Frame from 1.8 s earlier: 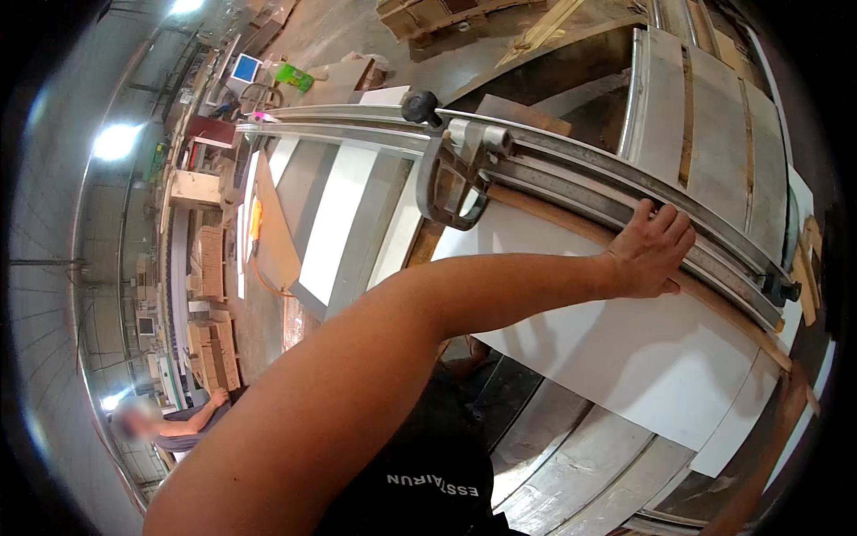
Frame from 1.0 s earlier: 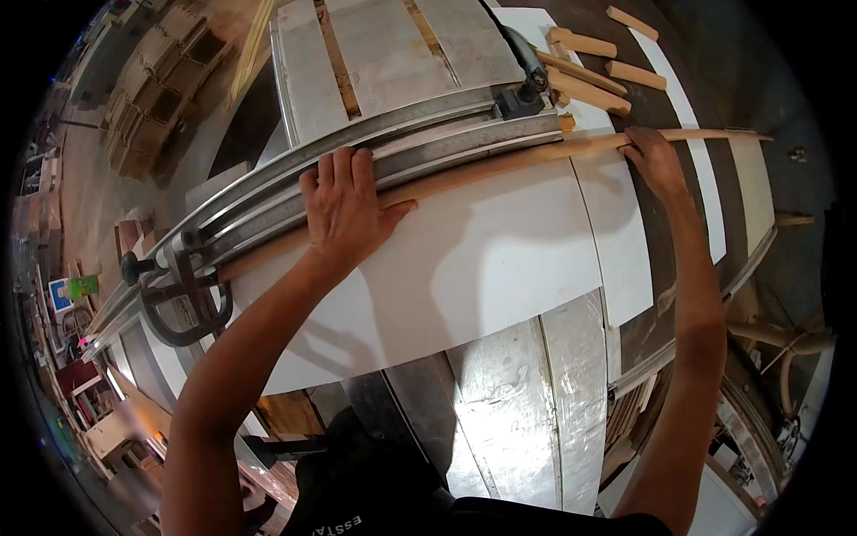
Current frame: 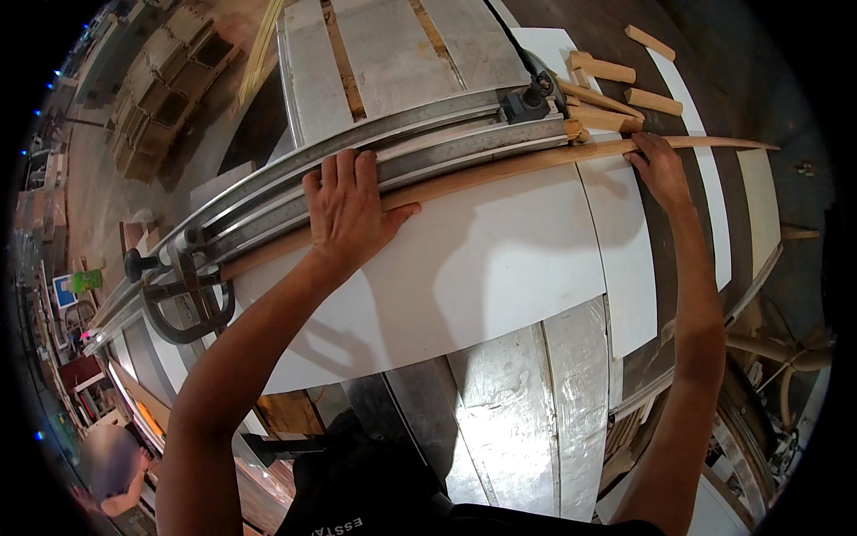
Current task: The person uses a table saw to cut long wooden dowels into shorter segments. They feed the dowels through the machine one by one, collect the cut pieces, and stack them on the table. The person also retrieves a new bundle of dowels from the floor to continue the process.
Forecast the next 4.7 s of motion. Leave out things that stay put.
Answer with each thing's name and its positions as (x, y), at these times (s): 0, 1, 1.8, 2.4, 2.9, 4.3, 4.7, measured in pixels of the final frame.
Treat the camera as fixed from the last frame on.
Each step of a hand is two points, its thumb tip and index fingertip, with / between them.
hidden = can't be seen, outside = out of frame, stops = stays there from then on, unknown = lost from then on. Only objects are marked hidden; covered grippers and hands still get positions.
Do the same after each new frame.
long wooden dowel: (522, 163) (534, 158) (687, 199) (654, 261) (600, 336) (472, 180) (460, 185)
cut wooden dowel segment: hidden hidden (367, 210) (393, 204) (410, 271) (430, 380) (430, 380)
sliding saw table with metal fence: (308, 192) (304, 194) (264, 208) (269, 219) (273, 206) stops
left hand: (411, 211)/(371, 157) (409, 209)/(365, 157) (406, 201)/(359, 158) (446, 205)/(432, 165) (452, 276)/(446, 267) (444, 201)/(435, 124) (448, 195)/(448, 135)
right hand: (632, 155)/(638, 135) (635, 162)/(639, 142) (654, 253)/(654, 228) (534, 373)/(539, 366) (534, 401)/(528, 382) (298, 290)/(292, 254) (625, 163)/(633, 132)

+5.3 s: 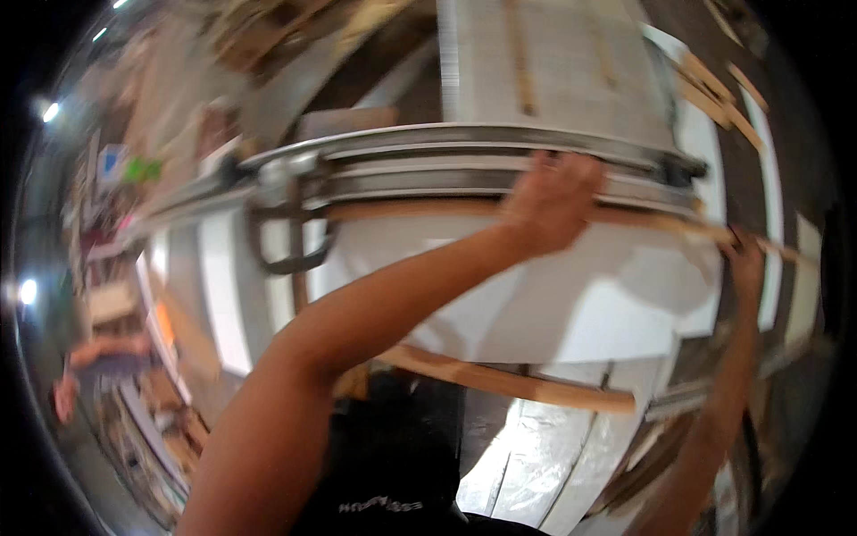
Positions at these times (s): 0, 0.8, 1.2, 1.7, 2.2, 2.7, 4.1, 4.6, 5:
long wooden dowel: (596, 214) (624, 213) (628, 214) (629, 215) (627, 214) (630, 215) (741, 319) (730, 317) (625, 256)
cut wooden dowel segment: hidden hidden hidden hidden hidden hidden (526, 195) (540, 276) (535, 316)
sliding saw table with metal fence: (402, 161) (455, 160) (452, 156) (450, 157) (446, 159) (452, 163) (441, 166) (400, 166) (400, 166)
left hand: (588, 228)/(600, 166) (579, 222)/(587, 162) (579, 223)/(588, 161) (580, 223)/(590, 162) (580, 222)/(591, 163) (580, 224)/(589, 163) (566, 225)/(590, 184) (573, 304)/(579, 290) (513, 370)/(528, 354)
right hand: (726, 247)/(734, 230) (721, 242)/(731, 224) (720, 243)/(731, 225) (720, 242)/(732, 225) (719, 243)/(732, 225) (719, 242)/(731, 225) (693, 333)/(706, 312) (682, 321)/(698, 294) (483, 247)/(491, 224)

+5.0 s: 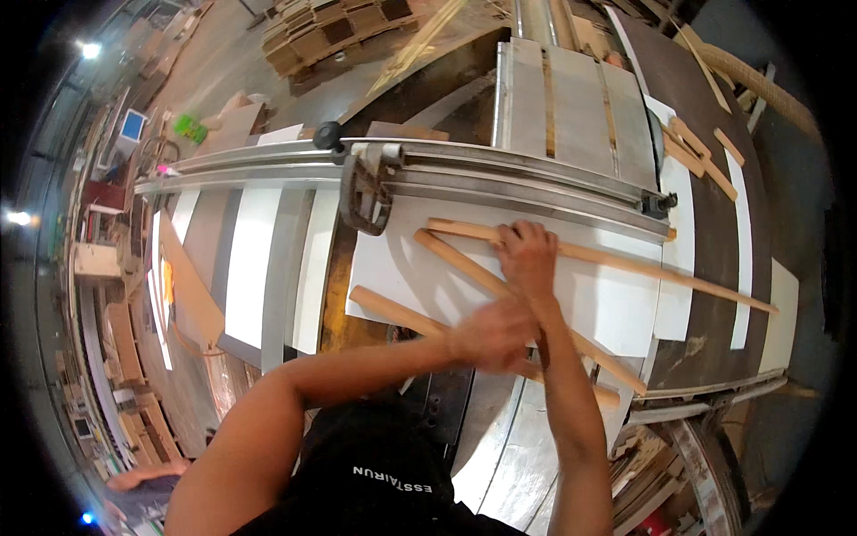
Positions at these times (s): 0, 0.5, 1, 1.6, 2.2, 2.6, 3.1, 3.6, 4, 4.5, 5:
long wooden dowel: (609, 260) (588, 242) (563, 230) (581, 241) (588, 233) (591, 233) (597, 232) (599, 235) (720, 306) (711, 325) (712, 343)
cut wooden dowel segment: (536, 312) (518, 343) (517, 355) stops
sliding saw table with metal fence: (462, 172) (462, 172) (462, 172) (462, 172) (485, 174) (485, 176) (482, 176) (481, 173) (469, 168) (460, 169) (445, 170)
left hand: (521, 345)/(535, 327) (542, 241)/(563, 182) (519, 226)/(542, 184) (581, 244)/(581, 194) (570, 238)/(570, 187) (571, 237)/(571, 185) (570, 236)/(572, 185) (569, 238)/(572, 187) (572, 231)/(574, 186) (574, 234)/(575, 191) (558, 258)/(575, 228)
right hand: (501, 248)/(510, 231) (489, 347)/(497, 324) (699, 274)/(708, 258) (703, 271)/(708, 262) (694, 269)/(706, 256) (693, 268)/(706, 256) (694, 268)/(707, 255) (693, 272)/(706, 260) (697, 307)/(709, 295) (685, 331)/(697, 314) (698, 349)/(704, 333)

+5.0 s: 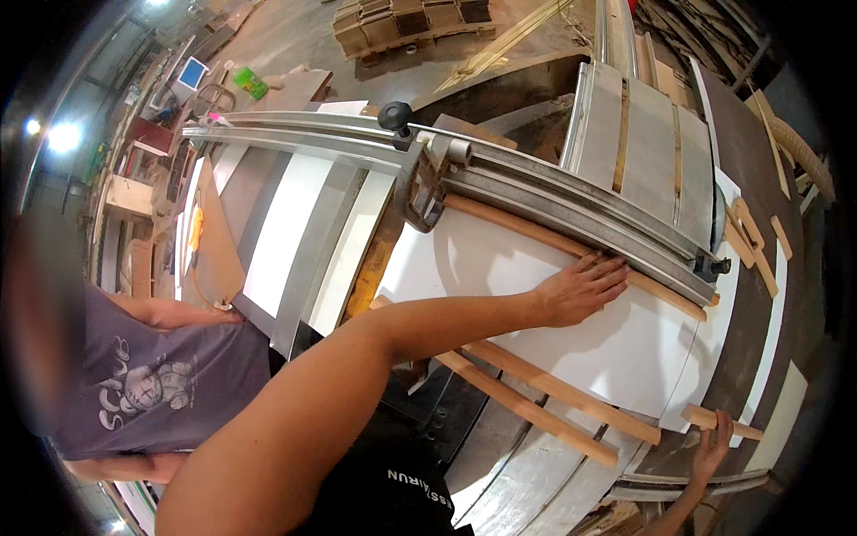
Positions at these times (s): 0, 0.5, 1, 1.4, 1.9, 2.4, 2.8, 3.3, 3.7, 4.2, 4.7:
long wooden dowel: (723, 425) (680, 341) (618, 273) (620, 267) (617, 270) (632, 275) (636, 274) (608, 257) (603, 257) (598, 263) (558, 337)
cut wooden dowel segment: (589, 255) (556, 369) (564, 372) (564, 372) (564, 372) (564, 372) (564, 372) (564, 372) (564, 372) (564, 372) (548, 363)
sliding saw table with metal fence: (516, 181) (517, 187) (517, 187) (517, 187) (531, 190) (539, 191) (537, 190) (536, 187) (535, 189) (521, 182) (522, 169)
left hand: (606, 302)/(632, 276) (589, 413)/(600, 400) (577, 280)/(607, 225) (564, 254)/(601, 215) (588, 268)/(603, 216) (587, 260)/(599, 215) (584, 259)/(595, 212) (587, 255)/(595, 214) (587, 257)/(597, 213) (588, 263)/(596, 215) (533, 377)/(573, 334)
right hand: (709, 428)/(719, 413) (651, 334)/(667, 316) (655, 315)/(674, 298) (670, 324)/(686, 319) (659, 295)/(656, 294) (661, 290)/(654, 293) (661, 289)/(654, 296) (663, 284)/(657, 292) (661, 286)/(656, 294) (657, 290)/(658, 293) (624, 386)/(637, 383)

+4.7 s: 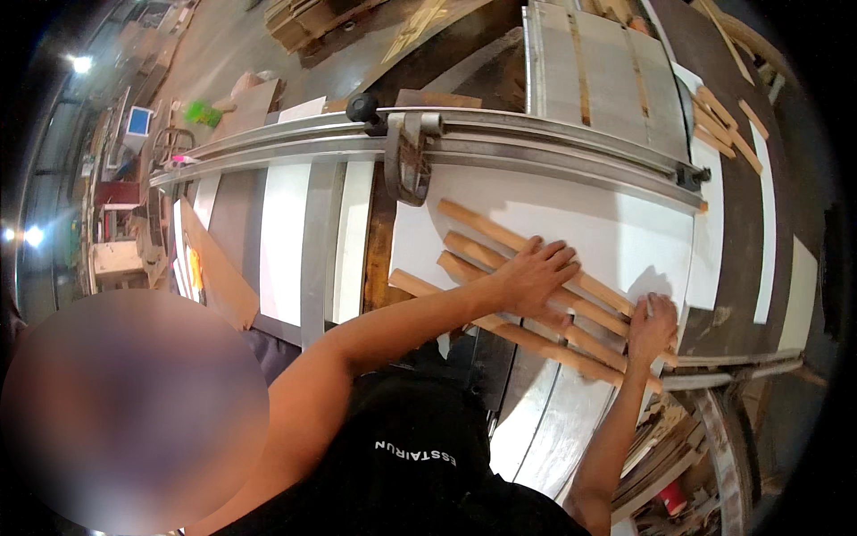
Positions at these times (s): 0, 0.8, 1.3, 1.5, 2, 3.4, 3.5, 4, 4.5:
long wooden dowel: (562, 269) (554, 442) (542, 509) (522, 531) outside hidden hidden hidden hidden
cut wooden dowel segment: (516, 335) (535, 466) (520, 524) outside outside hidden hidden hidden hidden
cut wooden dowel segment: (552, 319) (541, 455) (528, 514) (511, 534) outside hidden hidden hidden hidden
cut wooden dowel segment: (560, 296) (547, 460) (531, 522) outside outside hidden hidden hidden hidden
left hand: (550, 313)/(575, 264) (499, 440)/(545, 427) (502, 515)/(539, 501) (482, 535)/(518, 525) outside (399, 437)/(413, 418) (404, 435)/(415, 415) (358, 384)/(358, 384) (310, 411)/(317, 414)
right hand: (637, 299)/(648, 293) (501, 475)/(520, 492) (481, 507)/(490, 513) (468, 531)/outside outside (484, 493)/(484, 475) (495, 472)/(493, 455) (444, 317)/(448, 309) (315, 314)/(330, 312)

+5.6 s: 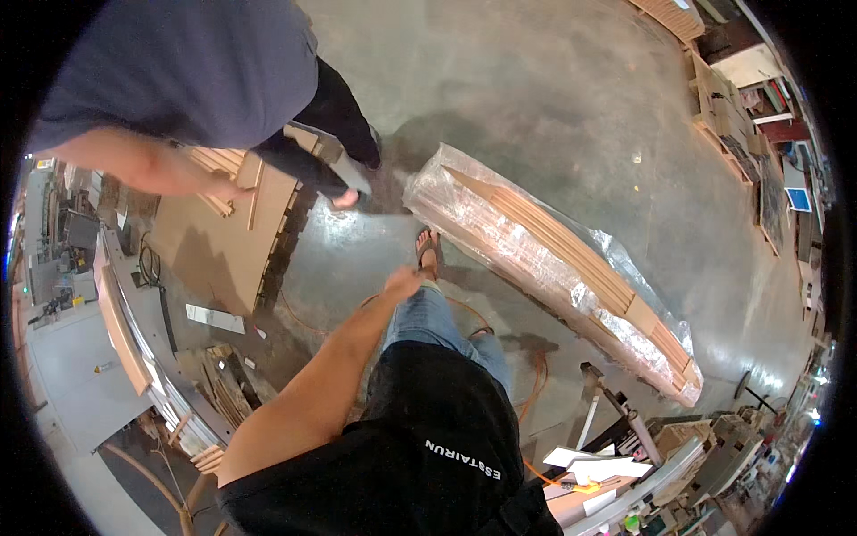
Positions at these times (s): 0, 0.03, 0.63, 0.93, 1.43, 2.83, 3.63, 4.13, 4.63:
full-length wooden dowel: hidden hidden hidden (510, 234) (506, 234) (536, 280) (584, 351) (568, 516) (449, 534)
left hand: (423, 279)/(415, 281) (428, 267)/(421, 268) (476, 213)/(477, 203) (466, 222)/(466, 217) (458, 223)/(452, 223) (333, 160)/(336, 163) (325, 131)/(307, 127) (548, 384)/(565, 362) (593, 437)/(601, 439)
right hand: (517, 409)/(510, 412) (513, 410)/(506, 413) (550, 309)/(549, 319) (518, 229)/(521, 227) (510, 243)/(519, 237) (492, 248)/(504, 237) (557, 331)/(563, 335) (546, 533)/outside outside

